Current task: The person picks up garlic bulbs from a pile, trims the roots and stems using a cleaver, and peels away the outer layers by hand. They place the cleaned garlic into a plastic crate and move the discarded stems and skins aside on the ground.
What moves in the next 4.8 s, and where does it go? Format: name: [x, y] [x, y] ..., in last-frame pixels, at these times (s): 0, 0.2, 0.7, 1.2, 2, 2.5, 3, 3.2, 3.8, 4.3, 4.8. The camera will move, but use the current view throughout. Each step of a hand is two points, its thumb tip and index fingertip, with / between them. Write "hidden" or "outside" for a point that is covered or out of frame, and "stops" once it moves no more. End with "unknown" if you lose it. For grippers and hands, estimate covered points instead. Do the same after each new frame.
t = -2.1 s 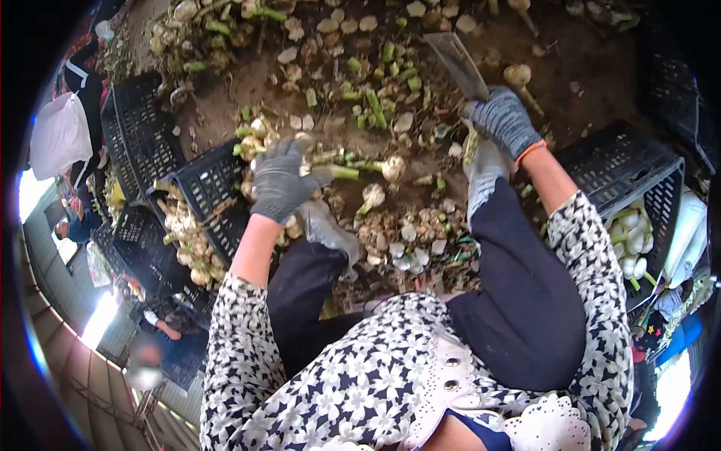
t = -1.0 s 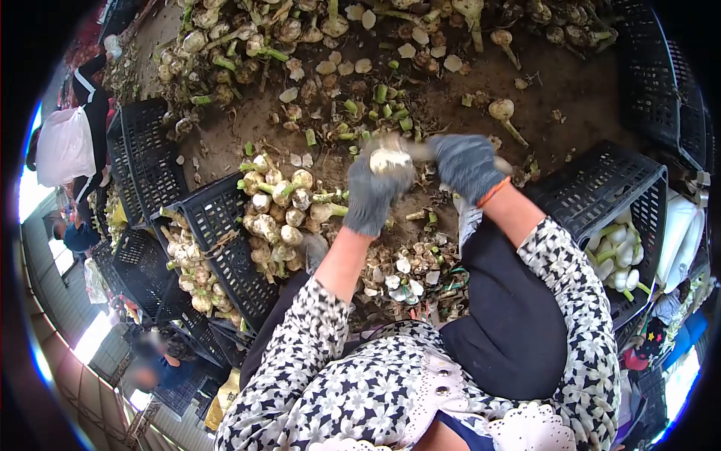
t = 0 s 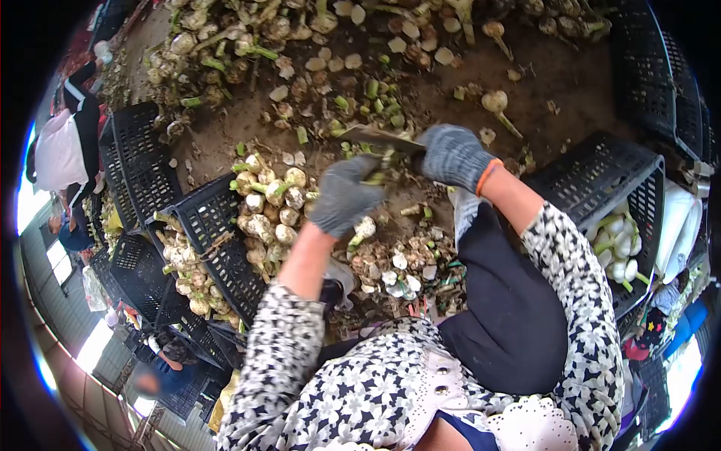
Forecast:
cleaver with wooden handle: [390, 141] [423, 114] [515, 79] [481, 86] [386, 149] [412, 114] [389, 135] [427, 127] [488, 91] [446, 113] [375, 148]
garlic bulb with green stem: [375, 178] [321, 210] hidden hidden hidden hidden hidden hidden hidden hidden hidden
garlic bulb with green stem: hidden hidden [460, 148] [428, 139] [370, 144] [385, 134] [392, 156] [396, 160] hidden hidden hidden
garlic bulb with pale stem: [496, 103] [496, 103] [496, 103] [496, 103] [496, 103] [496, 103] [496, 103] [496, 103] [496, 103] [375, 123] [386, 135]
left hand: [382, 191]/[384, 173] [337, 212]/[330, 174] [330, 190]/[307, 155] [436, 163]/[424, 127] [396, 159]/[387, 139] [403, 150]/[381, 114] [397, 164]/[398, 146] [395, 176]/[399, 148] [380, 173]/[374, 156] [383, 137]/[373, 104] [405, 149]/[379, 129]
right hand: [424, 158]/[425, 154] [443, 143]/[448, 143] [491, 99]/[494, 110] [483, 127]/[482, 124] [424, 156]/[415, 141] [421, 168]/[420, 161] [417, 149]/[419, 141] [451, 148]/[452, 139] [488, 118]/[493, 119] [437, 150]/[435, 145] [417, 150]/[412, 138]

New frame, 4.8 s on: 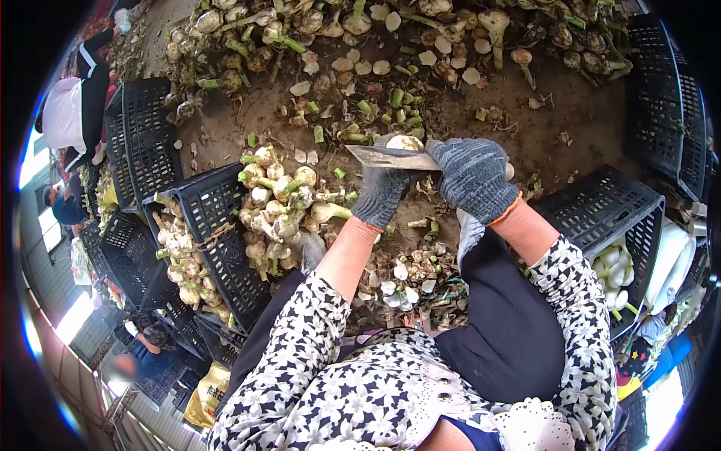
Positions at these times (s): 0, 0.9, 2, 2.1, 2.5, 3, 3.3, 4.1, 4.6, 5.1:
cleaver with wooden handle: [401, 159] [412, 141] [448, 35] [421, 42] [400, 92] [410, 161] [427, 169] [300, 403] outside [506, 312]
garlic bulb with pale stem: [403, 145] [409, 189] hidden hidden hidden hidden hidden hidden hidden hidden
cut garlic stems and root slices: [372, 115] [372, 115] [372, 115] [359, 85] [378, 132] [422, 229] [426, 254] [385, 352] stops
left hand: [429, 163]/[404, 139] [422, 168]/[416, 153] [346, 85]/[313, 75] [373, 98]/[343, 74] [377, 139]/[353, 119] [431, 202]/[413, 173] [417, 257]/[418, 239] [344, 246]/[341, 236] [341, 247]/[345, 241] [346, 302]/[340, 298]
right hand: [443, 167]/[438, 154] [434, 159]/[434, 152] [442, 56]/[456, 67] [424, 66]/[440, 72] [412, 97]/[417, 84] [436, 166]/[439, 155] [441, 188]/[438, 164] [338, 402]/[335, 377] outside [575, 307]/[554, 303]

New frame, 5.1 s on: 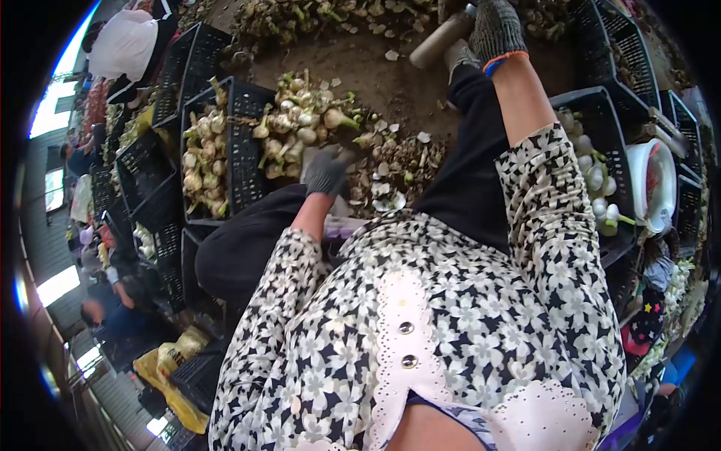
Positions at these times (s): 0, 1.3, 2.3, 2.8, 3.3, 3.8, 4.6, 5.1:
cleaver with wooden handle: [456, 25] [447, 19] [486, 46] [406, 44] [435, 66] [448, 90] [636, 130] [495, 122]
loose garlic skins: hidden [270, 316] [259, 311] [267, 330] [302, 337] [276, 328] stops
left hand: [351, 151]/[344, 158] [174, 154]/[180, 151] [313, 257]/[302, 239] [268, 245]/[263, 243] [341, 308]/[339, 302] [312, 230]/[307, 217] [269, 245]/[265, 232] [214, 165]/[209, 155]
right hand: outside [414, 1]/[406, 1] [408, 68]/[414, 67] [335, 98]/[343, 95] [365, 121]/[376, 124] [370, 114]/[377, 116] [647, 139]/[631, 129] [514, 148]/[515, 141]

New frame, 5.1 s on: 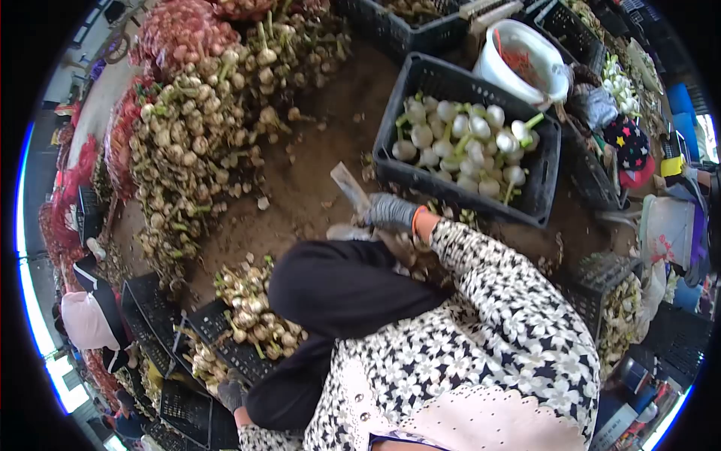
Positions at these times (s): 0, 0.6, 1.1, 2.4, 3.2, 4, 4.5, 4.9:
cleaver with wooden handle: [355, 194] [337, 117] [345, 115] stops
large garlic bulb with short stem: hidden hidden [429, 226] [419, 237] [219, 346] [256, 344] [258, 350] [266, 340]
left hand: [241, 379]/[233, 375] [265, 310]/[258, 312] [300, 300]/[297, 296] [316, 313]/[311, 305] [246, 332]/[205, 323] [279, 331]/[246, 332] [272, 342]/[250, 332] [247, 340]/[256, 322]
right hand: [368, 221]/[366, 213] [320, 136]/[335, 116] [396, 174]/[407, 146] [424, 238]/[425, 230] [213, 299]/[213, 289] [250, 324]/[256, 318] [260, 324]/[261, 321] [275, 311]/[267, 309]

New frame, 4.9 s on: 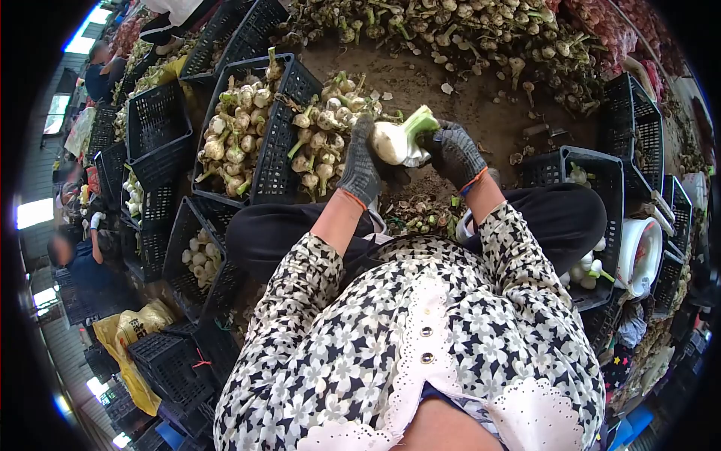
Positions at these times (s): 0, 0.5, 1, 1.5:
large garlic bulb with short stem: [391, 142] [375, 156] [404, 141] [411, 130]
outer garlic peel: [419, 141] [421, 165] [369, 96] [383, 176]
left hand: [376, 120]/[391, 123] [349, 140]/[400, 139] [391, 138]/[384, 122] [379, 133]/[396, 138]
right hand: [422, 140]/[416, 130] [426, 173]/[417, 147] [427, 127]/[420, 119] [418, 138]/[416, 129]

